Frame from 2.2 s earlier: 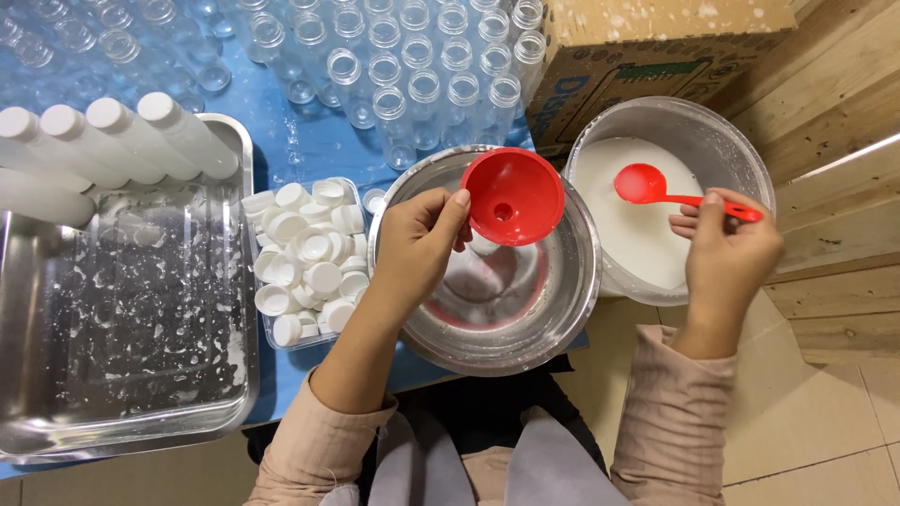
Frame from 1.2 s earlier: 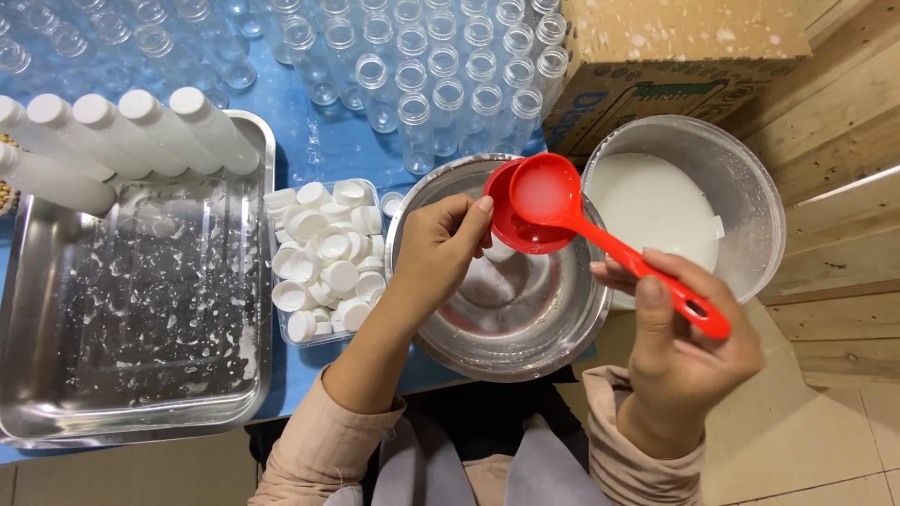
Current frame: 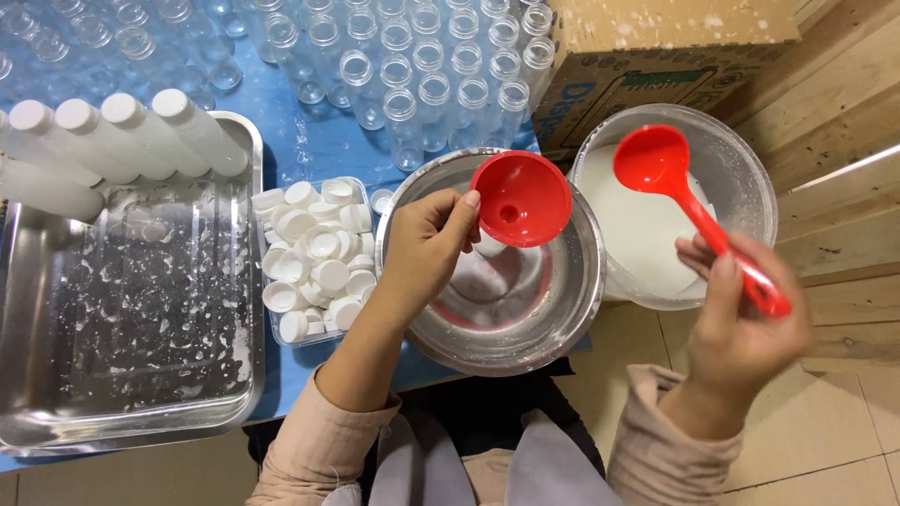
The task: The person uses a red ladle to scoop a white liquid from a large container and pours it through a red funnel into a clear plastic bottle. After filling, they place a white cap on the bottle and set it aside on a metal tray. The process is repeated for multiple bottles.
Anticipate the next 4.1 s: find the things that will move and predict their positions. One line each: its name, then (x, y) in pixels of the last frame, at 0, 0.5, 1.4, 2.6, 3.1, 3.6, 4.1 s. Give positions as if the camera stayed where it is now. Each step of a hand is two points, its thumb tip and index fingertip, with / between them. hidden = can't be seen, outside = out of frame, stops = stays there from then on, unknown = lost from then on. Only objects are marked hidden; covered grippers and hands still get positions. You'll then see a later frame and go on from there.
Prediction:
red plastic ladle: (696, 212) (678, 210) (706, 201) (579, 238) (704, 219) (690, 210) (714, 205)
right hand: (726, 253)/(731, 234) (695, 210)/(688, 205) (793, 208)/(776, 212) (606, 290)/(613, 271) (740, 228)/(734, 223) (714, 203)/(706, 205) (765, 207)/(757, 204)

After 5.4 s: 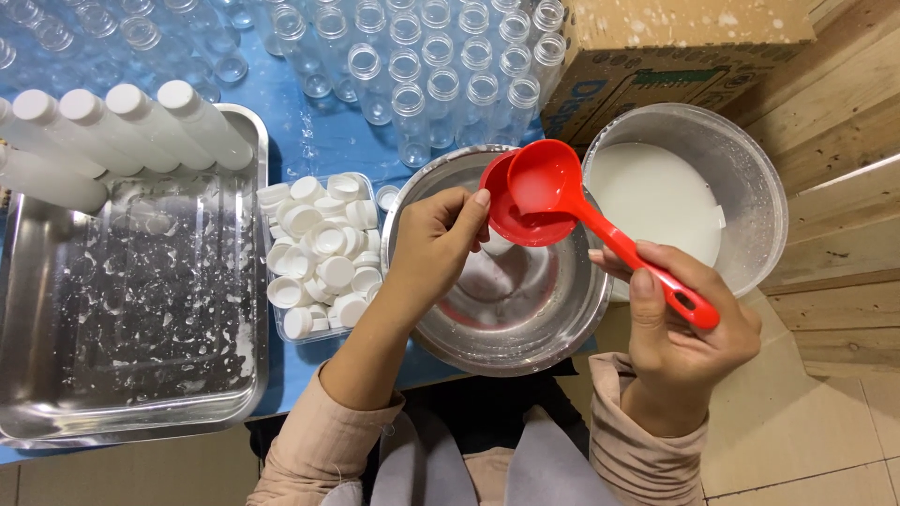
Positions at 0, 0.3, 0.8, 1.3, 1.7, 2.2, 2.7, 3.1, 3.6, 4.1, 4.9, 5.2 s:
red plastic ladle: (602, 228) (592, 237) (719, 210) (682, 205) (710, 205) (691, 206) (604, 226) (591, 235) (695, 222) (689, 209) (732, 231) (754, 232)
left hand: (486, 196)/(489, 234) (487, 195)/(491, 234) (486, 195)/(490, 233) (485, 196)/(488, 237) (486, 196)/(488, 238) (485, 195)/(490, 235) (487, 194)/(487, 235) (486, 195)/(488, 235) (486, 192)/(489, 234) (483, 193)/(484, 233) (489, 213)/(495, 250) (492, 213)/(498, 250)
right hand: (637, 264)/(641, 244) (624, 290)/(625, 266) (752, 221)/(748, 211) (701, 202)/(696, 199) (755, 206)/(750, 200) (774, 223)/(748, 219) (645, 259)/(647, 242) (618, 284)/(626, 261) (734, 282)/(736, 261) (698, 210)/(697, 202) (780, 231)/(766, 229) (820, 234)/(795, 231)

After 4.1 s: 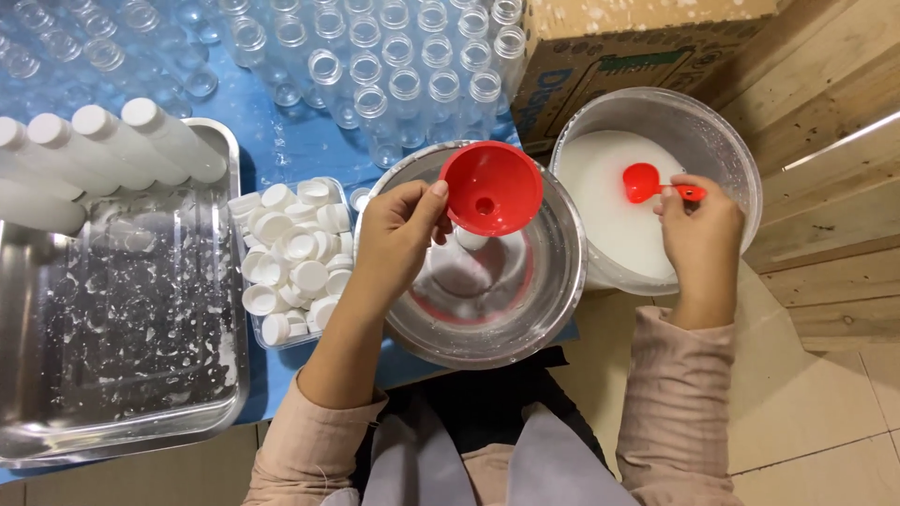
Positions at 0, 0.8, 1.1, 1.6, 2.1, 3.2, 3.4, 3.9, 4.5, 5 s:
red plastic ladle: (662, 190) (695, 207) (705, 205) (575, 224) (560, 230) (663, 209) (668, 209) (726, 195) (576, 218) (585, 222)
red plastic funnel: (489, 188) (494, 189) (493, 190) (482, 206) (485, 201) (494, 191) (494, 191) (494, 192) (487, 202) (492, 194)
left hand: (444, 185)/(448, 225) (450, 205)/(460, 241) (452, 205)/(463, 241) (451, 215)/(464, 253) (453, 209)/(467, 248) (459, 213)/(471, 251) (456, 212)/(468, 247) (455, 209)/(465, 249) (453, 208)/(461, 249) (450, 204)/(465, 242)
right hand: (671, 190)/(670, 181) (740, 203)/(728, 203) (766, 201)/(745, 201) (616, 247)/(610, 229) (587, 269)/(586, 244) (685, 204)/(676, 204) (694, 203)/(685, 202) (795, 193)/(776, 193) (611, 250)/(608, 225) (617, 282)/(617, 261)

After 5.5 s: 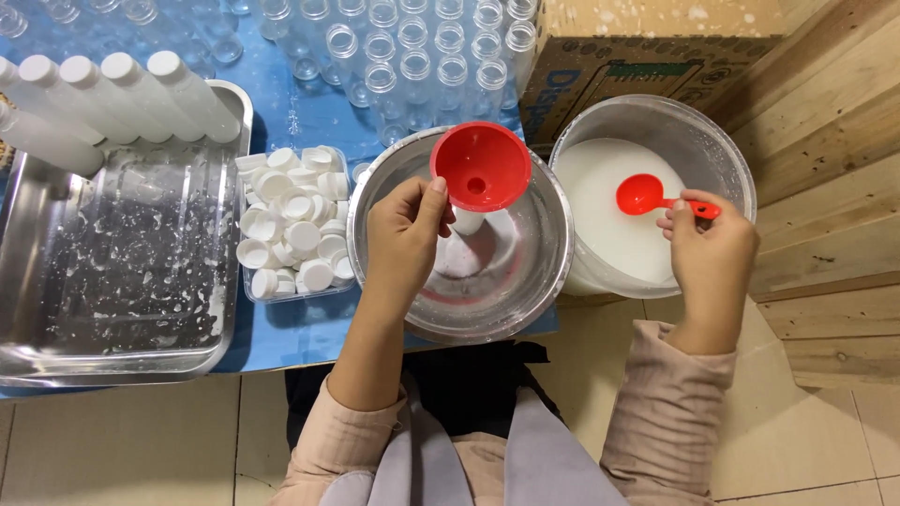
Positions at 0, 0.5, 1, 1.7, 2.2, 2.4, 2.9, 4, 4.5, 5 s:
red plastic ladle: (667, 202) (671, 204) (680, 181) (546, 191) (538, 204) (535, 208) (661, 191) (676, 223) (651, 201) (547, 195)
right hand: (684, 204)/(678, 198) (703, 205)/(698, 199) (740, 186)/(721, 185) (579, 225)/(581, 207) (559, 248)/(565, 223) (556, 255)/(554, 236) (690, 232)/(689, 213) (711, 228)/(705, 220) (710, 211)/(693, 205) (572, 229)/(578, 207)

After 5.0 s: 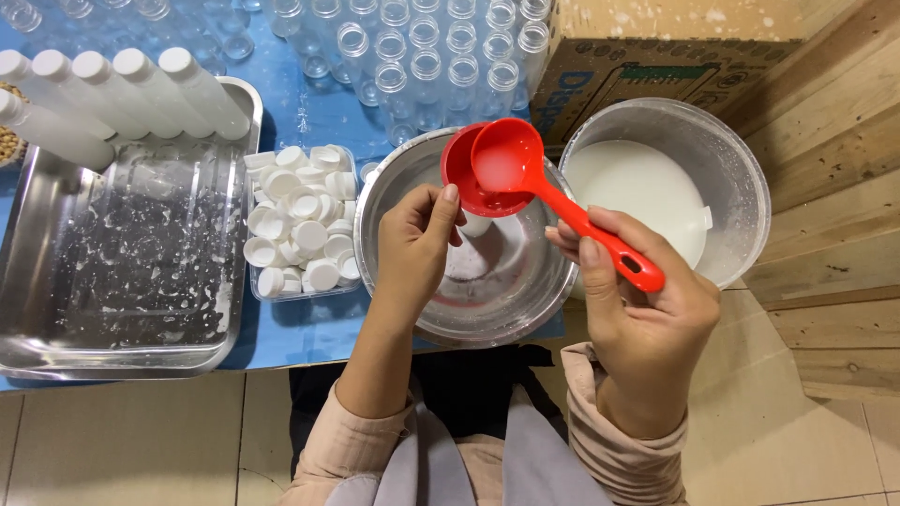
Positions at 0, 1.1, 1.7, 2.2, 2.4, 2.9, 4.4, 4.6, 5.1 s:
red plastic ladle: (560, 204) (545, 199) (548, 213) (656, 242) (586, 264) (536, 298) (510, 289) (538, 304) (538, 304)
red plastic funnel: (481, 179) (487, 173) (491, 164) (419, 188) (403, 186) (418, 203) (388, 225) stops
left hand: (453, 189)/(459, 225) (447, 185)/(461, 217) (442, 191)/(458, 221) (368, 223)/(388, 253) (377, 208)/(383, 237) (414, 207)/(401, 231) (255, 285)/(253, 280) (275, 286)/(251, 276) (292, 285)/(268, 271)
right hand: (585, 240)/(592, 216) (566, 257)/(578, 226) (578, 278)/(576, 262) (691, 340)/(699, 308) (612, 336)/(603, 313) (559, 354)/(548, 331) (441, 329)/(443, 294) (326, 300)/(324, 280) (291, 288)/(291, 264)

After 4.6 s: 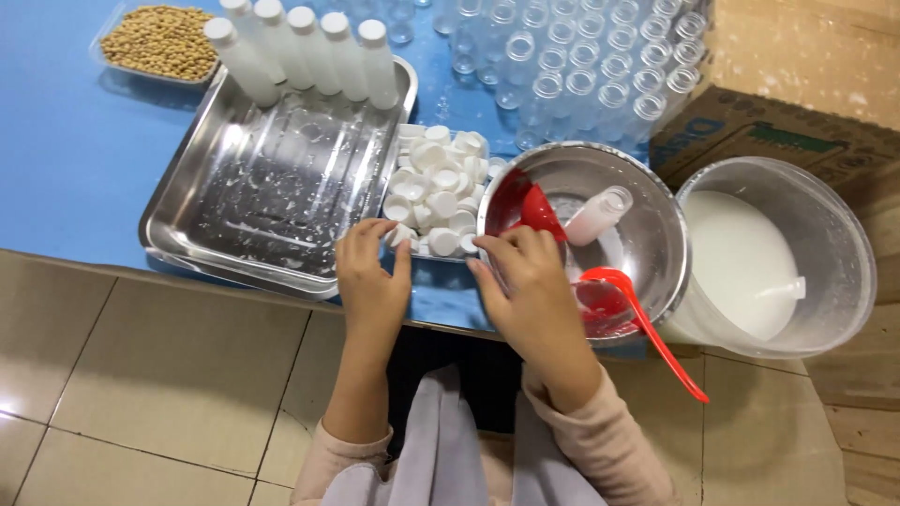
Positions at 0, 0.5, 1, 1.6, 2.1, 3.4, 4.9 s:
white bottle cap: (399, 236) (402, 237) (406, 239) (469, 279) (612, 395) (611, 200) (610, 196)
left hand: (408, 243)/(394, 228) (416, 248)/(405, 229) (415, 257)/(404, 232) (473, 295)/(466, 258) (603, 402)/(603, 367) (596, 230)/(599, 194) (596, 225)/(599, 197)
right hand: (471, 263)/(473, 245) (423, 248)/(428, 227) (420, 250)/(431, 223) (474, 295)/(483, 256) (593, 400)/(611, 372) (617, 207)/(618, 192) (608, 195)/(615, 172)

